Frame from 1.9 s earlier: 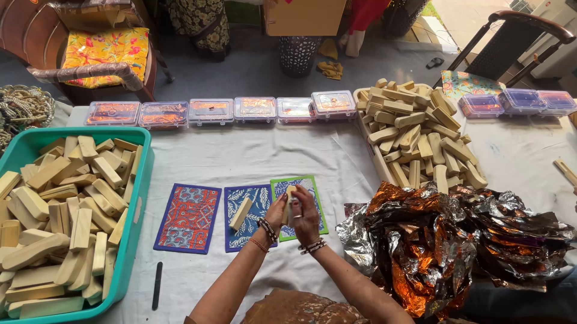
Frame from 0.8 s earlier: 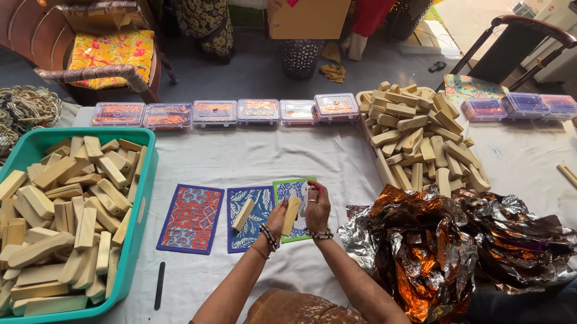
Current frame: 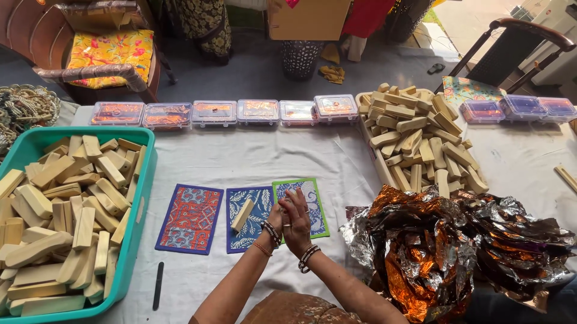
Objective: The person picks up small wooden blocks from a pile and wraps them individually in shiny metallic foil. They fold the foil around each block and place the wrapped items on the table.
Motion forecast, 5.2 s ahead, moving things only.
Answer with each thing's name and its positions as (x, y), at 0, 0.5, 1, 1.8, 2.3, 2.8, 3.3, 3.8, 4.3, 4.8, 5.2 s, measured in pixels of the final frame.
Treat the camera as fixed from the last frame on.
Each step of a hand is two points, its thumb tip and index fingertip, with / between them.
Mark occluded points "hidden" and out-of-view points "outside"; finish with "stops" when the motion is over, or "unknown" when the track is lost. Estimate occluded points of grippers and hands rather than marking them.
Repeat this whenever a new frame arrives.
pale wooden block: (288, 210) (287, 209) (294, 213) (290, 213) (287, 214) (277, 210) (251, 220) (264, 193) (255, 196) (237, 202) (269, 187)
pale wooden block: (242, 214) (242, 214) (242, 214) (242, 214) (242, 214) (242, 214) (249, 206) (256, 198) (245, 194) (229, 201) (264, 183)
small white cloth: (304, 196) (305, 196) (306, 195) (306, 194) (306, 194) (305, 209) (298, 222) (288, 212) (290, 198) (267, 176) (275, 174)
left hand: (283, 197)/(294, 194) (283, 194)/(291, 197) (291, 201)/(299, 205) (285, 195)/(292, 190) (280, 199)/(293, 202) (287, 216)/(277, 209) (253, 226)/(242, 218) (269, 197)/(264, 193) (258, 190)/(257, 188) (244, 207)/(234, 198) (272, 195)/(269, 180)
right hand: (283, 209)/(280, 201) (309, 190)/(306, 183) (310, 185)/(304, 184) (286, 207)/(284, 198) (309, 192)/(307, 184) (307, 206)/(307, 199) (297, 228)/(299, 210) (285, 211)/(290, 202) (257, 207)/(266, 202) (274, 231)/(276, 210) (273, 228)/(274, 210)

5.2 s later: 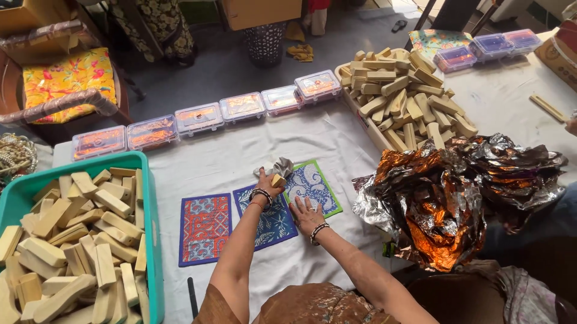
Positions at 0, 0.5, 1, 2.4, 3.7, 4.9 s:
pale wooden block: (279, 182) (283, 214) (272, 210) (279, 213) (288, 204) (292, 201)
pale wooden block: (275, 180) (279, 211) (268, 207) (275, 204) (287, 197) (291, 194)
small white cloth: (281, 168) (290, 199) (303, 198) (355, 209) stops
left hand: (285, 189)/(277, 176) (290, 221)/(289, 215) (280, 214)/(274, 203) (278, 224)/(272, 204) (282, 213)/(275, 196) (281, 210)/(277, 194)
right hand: (295, 221)/(291, 203) (294, 219)/(299, 195) (320, 202)/(320, 199) outside (298, 203)/(291, 190) (343, 201)/(341, 197)

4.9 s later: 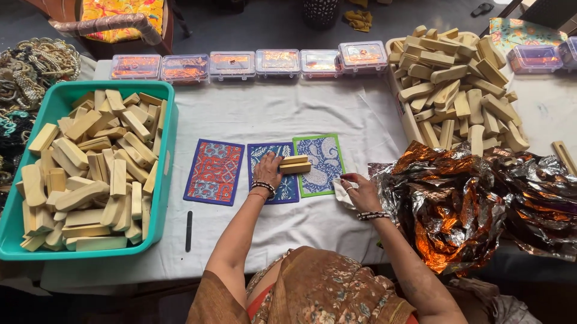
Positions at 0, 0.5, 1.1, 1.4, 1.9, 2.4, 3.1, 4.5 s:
pale wooden block: (295, 168) (301, 165) (323, 159) (318, 155) (305, 162) (301, 171) (296, 162) (287, 170)
pale wooden block: (294, 160) (297, 160) (313, 158) (307, 155) (299, 160) (300, 165) (295, 153) (285, 155)
silver and copper foil sheet: hidden hidden hidden hidden hidden hidden (419, 201) (412, 212)
left hand: (282, 174)/(282, 157) (298, 175)/(289, 158) (314, 159)/(313, 154) (308, 157)/(309, 154) (312, 168)/(299, 158) (300, 177)/(295, 158) (303, 167)/(295, 148) (395, 200)/(391, 207)
right hand: (342, 180)/(342, 177) (326, 190)/(326, 186) (320, 160)/(323, 156) (318, 161)/(325, 153) (305, 178)/(309, 164) (314, 191)/(316, 186) (417, 180)/(413, 179) (430, 200)/(435, 194)

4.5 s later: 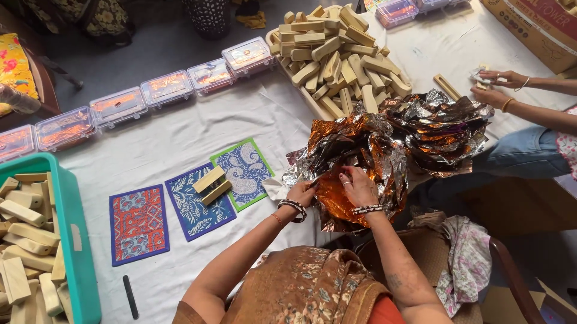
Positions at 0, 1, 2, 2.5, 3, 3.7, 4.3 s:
pale wooden block: (215, 192) (215, 192) (223, 198) (244, 191) (244, 193) (216, 192) (218, 171)
pale wooden block: (208, 179) (208, 179) (224, 190) (248, 185) (247, 186) (220, 186) (222, 167)
silver and copper foil sheet: (334, 191) (146, 166) (146, 193) (164, 189) (166, 192) stops
left hand: (318, 185)/(318, 192) (174, 200)/(176, 190) (178, 214)/(172, 213) (194, 220)/(192, 205) (203, 209)/(200, 193) (191, 219)/(184, 203) (206, 212)/(200, 195)
right hand: (341, 175)/(345, 167) (239, 216)/(237, 205) (218, 209)/(219, 184) (239, 204)/(246, 178) (238, 205)/(246, 179) (211, 202)/(219, 180) (205, 180)/(217, 164)

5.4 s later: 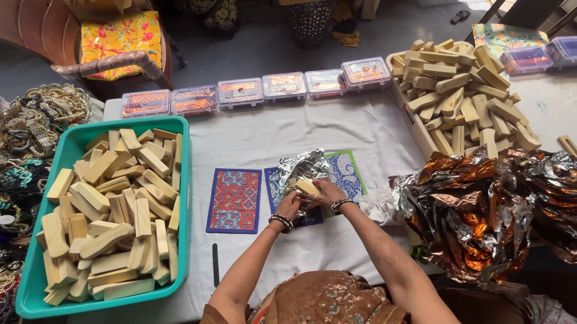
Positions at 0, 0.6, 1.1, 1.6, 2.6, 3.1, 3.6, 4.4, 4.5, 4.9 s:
pale wooden block: (306, 188) (313, 183) (304, 195) (305, 199) (308, 202) (308, 203) (306, 200) (308, 199) (310, 198) hidden
pale wooden block: (308, 184) (316, 181) (305, 192) (306, 194) (308, 197) (308, 199) (306, 197) (308, 195) (311, 194) hidden
left hand: (301, 199)/(304, 196) (325, 231)/(324, 213) (309, 215)/(306, 207) (301, 205)/(300, 191) (311, 225)/(306, 197) (299, 208)/(300, 205) (304, 205)/(301, 196) (301, 202)/(302, 199) (300, 200)/(302, 196) (300, 186)/(298, 185)
right hand: (309, 197)/(314, 181) (314, 188)/(318, 178) (311, 207)/(302, 188) (313, 203)/(308, 188) (316, 207)/(305, 192) (314, 209)/(306, 192) (315, 202)/(308, 191) (311, 200)/(311, 191) (310, 206)/(310, 189) (314, 194)/(315, 186)

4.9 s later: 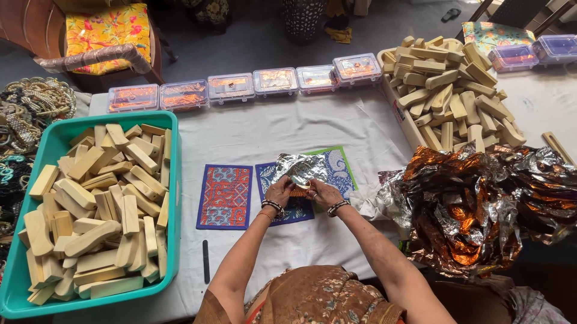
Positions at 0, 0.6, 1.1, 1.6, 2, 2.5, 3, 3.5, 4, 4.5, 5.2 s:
silver and copper foil sheet: (301, 174) (301, 176) (303, 179) (303, 178) (301, 179) (298, 184) (298, 184) (298, 184) (300, 190) stops
left hand: (294, 182)/(291, 182) (299, 188)/(298, 185) (296, 199)/(299, 183) (293, 198)/(298, 183) (295, 202)/(295, 185) (294, 210)/(294, 192) (292, 205)/(292, 189) (292, 203)/(291, 190) (295, 193)/(291, 190) (295, 187)/(288, 182) (294, 200)/(295, 184)
right hand: (308, 191)/(309, 183) (308, 187)/(309, 186) (316, 184)/(319, 183) (302, 202)/(301, 181) (308, 202)/(304, 183) (310, 203)/(302, 188) (309, 198)/(305, 189) (309, 204)/(304, 188) (307, 196)/(307, 189) (306, 189)/(307, 182) (308, 200)/(305, 182)

